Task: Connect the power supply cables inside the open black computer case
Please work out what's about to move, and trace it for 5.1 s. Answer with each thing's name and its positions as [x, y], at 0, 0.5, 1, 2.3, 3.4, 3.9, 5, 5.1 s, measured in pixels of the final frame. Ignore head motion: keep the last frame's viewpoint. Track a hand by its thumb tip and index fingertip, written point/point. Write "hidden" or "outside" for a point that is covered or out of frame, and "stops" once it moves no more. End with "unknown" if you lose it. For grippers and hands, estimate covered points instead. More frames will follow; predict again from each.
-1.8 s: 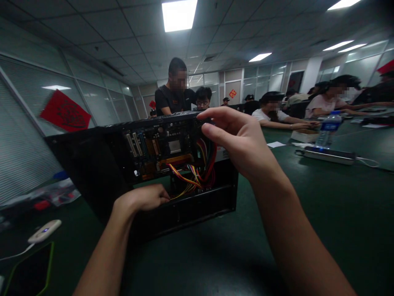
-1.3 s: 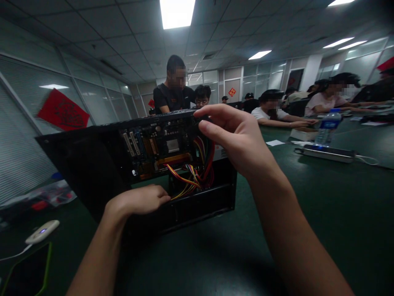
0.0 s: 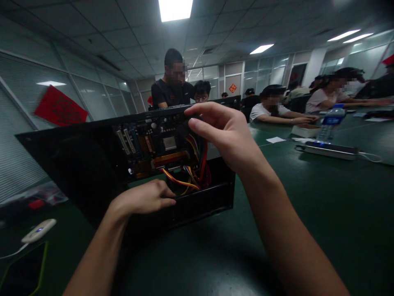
multicolored power cable bundle with connector: [195, 164] [192, 163] [177, 166] [173, 184] [172, 183] stops
left hand: [176, 203]/[176, 204] [164, 180]/[164, 173] [153, 160]/[157, 145] [167, 175]/[171, 171] stops
right hand: [186, 122]/[185, 117] [186, 126]/[182, 122] [190, 141]/[167, 131] unknown

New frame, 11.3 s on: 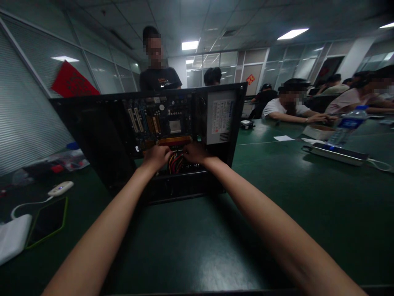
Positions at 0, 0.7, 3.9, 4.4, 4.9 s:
open black computer case: [156, 148] [156, 148] hidden hidden [268, 149]

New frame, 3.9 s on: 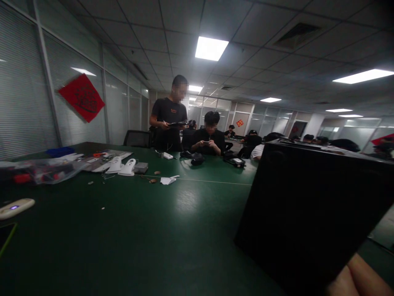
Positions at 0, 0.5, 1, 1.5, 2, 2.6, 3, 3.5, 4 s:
open black computer case: hidden hidden [266, 199] [249, 187] [209, 188] [152, 186] stops
multicolored power cable bundle with connector: hidden hidden hidden [245, 199] [245, 199] [245, 199] [164, 196] [165, 196] [161, 194]

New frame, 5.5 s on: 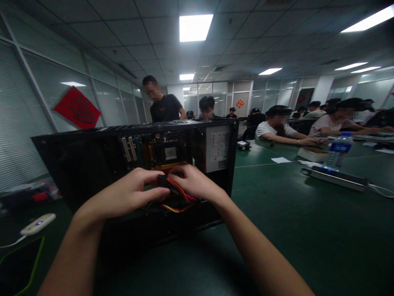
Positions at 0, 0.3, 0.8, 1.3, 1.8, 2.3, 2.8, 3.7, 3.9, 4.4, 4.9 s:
left hand: [170, 193]/[172, 191] [172, 183]/[170, 189] [170, 200]/[177, 180] [169, 180]/[168, 175] [169, 182]/[170, 166] [170, 193]/[176, 161] [161, 189]/[167, 159] [172, 182]/[173, 182] [168, 183]/[170, 183] [167, 183]/[171, 183] unknown
right hand: [168, 176]/[166, 182] [174, 170]/[171, 179] [175, 162]/[174, 168] [177, 158]/[178, 164] [175, 163]/[171, 160] [170, 170]/[169, 158] [173, 179]/[157, 176] [186, 182]/[181, 180] [184, 180]/[180, 181] [183, 184]/[180, 182] [176, 178]/[176, 179]

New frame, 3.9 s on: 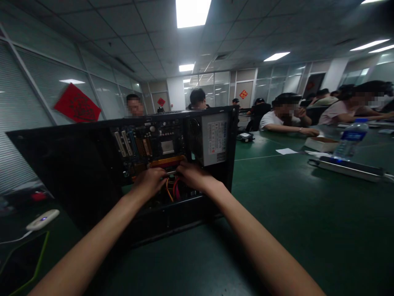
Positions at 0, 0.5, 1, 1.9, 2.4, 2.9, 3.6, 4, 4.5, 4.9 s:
right hand: [182, 175]/[178, 175] [181, 178]/[178, 176] [173, 172]/[174, 173] [177, 173]/[177, 173] [178, 173]/[177, 172] [178, 172]/[177, 172] [177, 171]/[176, 171] [176, 170]/[176, 170] [178, 170]/[177, 171] [181, 170]/[179, 172]

